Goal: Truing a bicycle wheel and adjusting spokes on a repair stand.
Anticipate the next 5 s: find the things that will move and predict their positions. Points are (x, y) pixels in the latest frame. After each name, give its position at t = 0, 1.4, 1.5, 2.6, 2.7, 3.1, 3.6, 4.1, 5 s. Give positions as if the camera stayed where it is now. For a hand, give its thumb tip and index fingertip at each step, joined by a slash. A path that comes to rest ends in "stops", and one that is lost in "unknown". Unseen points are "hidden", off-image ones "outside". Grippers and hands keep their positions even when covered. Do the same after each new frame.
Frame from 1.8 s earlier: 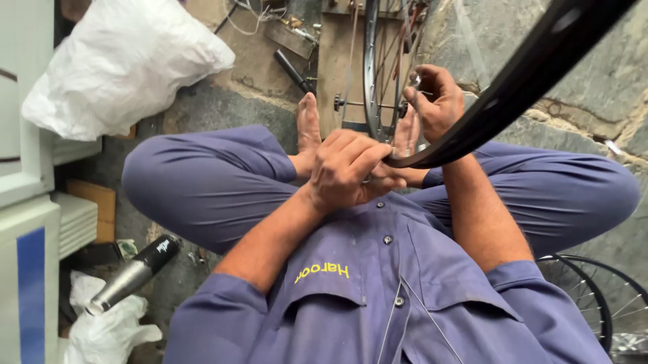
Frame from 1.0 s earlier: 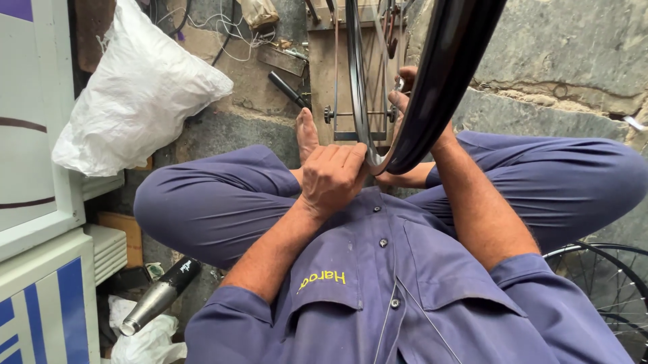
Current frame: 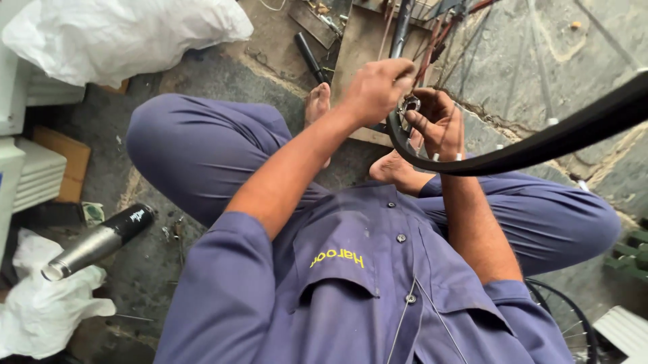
black spoked bicycle wheel: (516, 71) (530, 53) (532, 53) (528, 57) (531, 53) (525, 53) (521, 59) (520, 64) (515, 67)
small round metal spoke wrench: (409, 104) (424, 103) (426, 106) (415, 140) (419, 142) (408, 136) (410, 113) stops
left hand: (412, 73)/(413, 68) (423, 73)/(425, 65) (427, 81)/(427, 75) (426, 132)/(425, 113) (419, 135)/(434, 132) (421, 112)/(407, 109) (415, 84)/(412, 77) (414, 88)/(412, 78) (415, 90)/(414, 82)
right hand: (409, 114)/(415, 93) (430, 106)/(435, 92) (430, 106)/(435, 95) (414, 159)/(421, 149) (419, 160)/(423, 155) (415, 135)/(415, 126) (409, 111)/(410, 98) (409, 105)/(415, 97) (410, 110)/(416, 102)

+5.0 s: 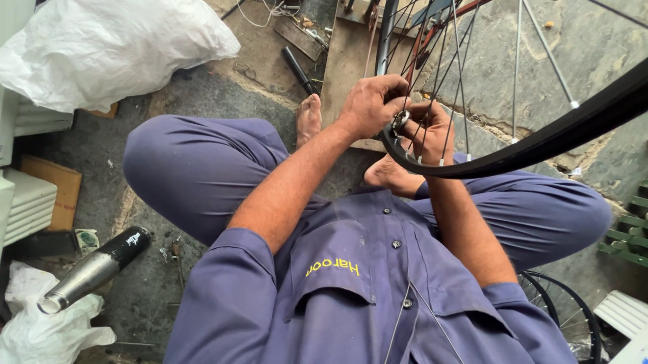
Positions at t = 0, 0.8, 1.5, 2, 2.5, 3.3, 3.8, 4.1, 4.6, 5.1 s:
black spoked bicycle wheel: (501, 76) (502, 70) (511, 81) (517, 83) (555, 83) (502, 88) (503, 89) (559, 75) (498, 89) (501, 89)
small round metal spoke wrench: (400, 120) (395, 115) (396, 98) (391, 103) (408, 87) (424, 83) (422, 85) stops
left hand: (406, 99)/(405, 92) (401, 114)/(393, 98) (419, 181)/(427, 157) (425, 184)/(431, 160) (486, 200)/(477, 155) (397, 171)/(401, 148) (399, 170)/(402, 149) (493, 181)/(482, 148) (365, 142)/(371, 129) (394, 167)/(394, 144)
right hand: (401, 119)/(407, 110) (405, 115)/(404, 107) (398, 100)/(400, 86) (383, 112)/(395, 99) (405, 93)/(413, 81) (424, 89)/(431, 76) (421, 89)/(429, 78) (420, 90)/(427, 78) stops

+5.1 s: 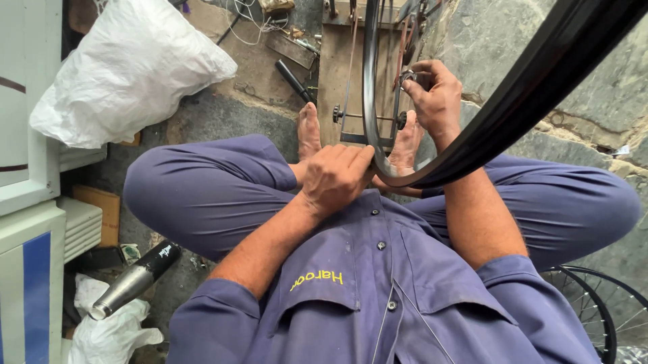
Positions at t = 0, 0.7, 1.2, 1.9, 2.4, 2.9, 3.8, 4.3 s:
black spoked bicycle wheel: (476, 76) (477, 78) (473, 79) (487, 66) (509, 25) outside outside (489, 24)
small round metal spoke wrench: (407, 78) (410, 78) (407, 78) (402, 82) (397, 88) (406, 93) (396, 130) (388, 120)
left hand: (374, 168)/(370, 147) (377, 173)/(374, 154) (368, 165)/(365, 150) (382, 180)/(379, 159) (388, 64)/(390, 52) (401, 77)/(403, 66) (397, 137)/(412, 122) (387, 115)/(404, 104)
right hand: (407, 84)/(412, 71) (407, 83)/(414, 69) (406, 82)/(414, 70) (401, 85)/(406, 70) (396, 95)/(402, 77) (393, 101)/(398, 91) (403, 163)/(409, 157) (405, 169)/(408, 162)

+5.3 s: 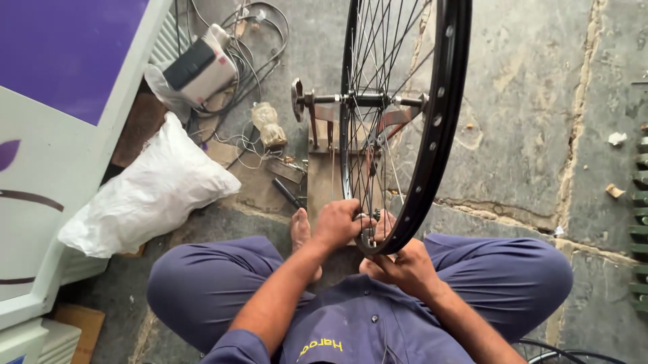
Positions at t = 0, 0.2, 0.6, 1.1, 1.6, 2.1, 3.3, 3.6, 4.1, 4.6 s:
black spoked bicycle wheel: (400, 106) (398, 103) (391, 115) (418, 161) (409, 172) (402, 142) (379, 86) (396, 83) (412, 147) (401, 171)
small round metal spoke wrench: (367, 221) (364, 221) (367, 213) (393, 184) (389, 186) hidden hidden hidden (353, 200) (353, 200)
left hand: (375, 222)/(362, 216) (372, 219)/(358, 217) (392, 198)/(385, 184) (344, 245)/(350, 222) (324, 216)/(316, 199) (363, 136)/(352, 112) (323, 174)/(303, 171) (393, 27)/outside (293, 185)/(297, 187) (323, 203)/(318, 203)
right hand: (368, 262)/(370, 252) (378, 228)/(382, 222) (360, 227)/(361, 219) (395, 188)/(396, 182) (392, 189)/(393, 183) (364, 214)/(366, 213) (385, 123)/(387, 113) (382, 105)/(386, 91) (412, 115)/(404, 94) (335, 233)/(356, 184)

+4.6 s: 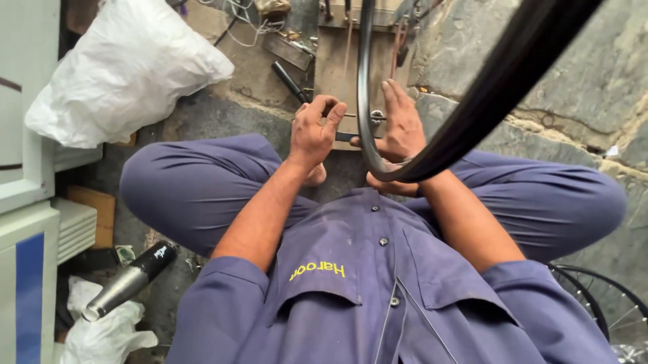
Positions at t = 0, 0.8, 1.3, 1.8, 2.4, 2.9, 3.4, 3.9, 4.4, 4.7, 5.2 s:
black spoked bicycle wheel: (461, 71) (410, 84) (411, 67) outside outside stops
left hand: (344, 106)/(337, 106) (341, 87)/(335, 87) (355, 38)/(354, 34) (410, 85)/outside outside outside outside outside outside outside outside
right hand: (354, 143)/(388, 83) (349, 140)/(372, 105) (357, 122)/(379, 79) outside outside outside outside outside outside outside outside

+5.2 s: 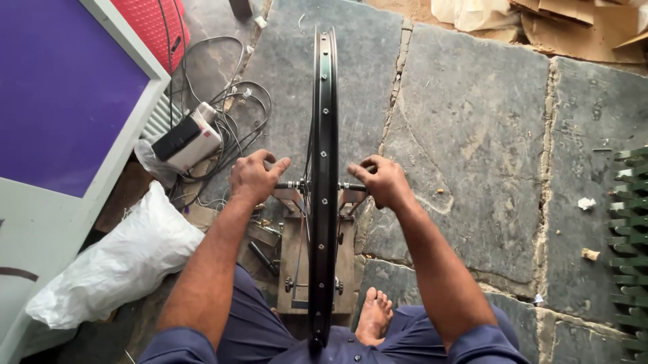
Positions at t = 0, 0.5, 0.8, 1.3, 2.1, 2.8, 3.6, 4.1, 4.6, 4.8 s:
black spoked bicycle wheel: (322, 185) (322, 185) (322, 185) (322, 185) (322, 185) (322, 185) (322, 185) (310, 189) stops
left hand: (288, 159)/(271, 160) (289, 160)/(275, 161) (288, 159)/(273, 161) (290, 159)/(274, 162) (288, 156)/(272, 159) (291, 158)/(277, 160) (292, 158)/(275, 157) (291, 183)/(319, 142) (341, 185)/(337, 160) (344, 155)/(338, 139)
right hand: (350, 166)/(361, 170) (345, 199)/(359, 175) (376, 180)/(373, 184) (377, 195)/(376, 168) (381, 197)/(377, 177) (387, 171)/(390, 160) (411, 163)/(401, 158) (384, 199)/(384, 173) (373, 181)/(368, 171) (374, 178)/(376, 163)

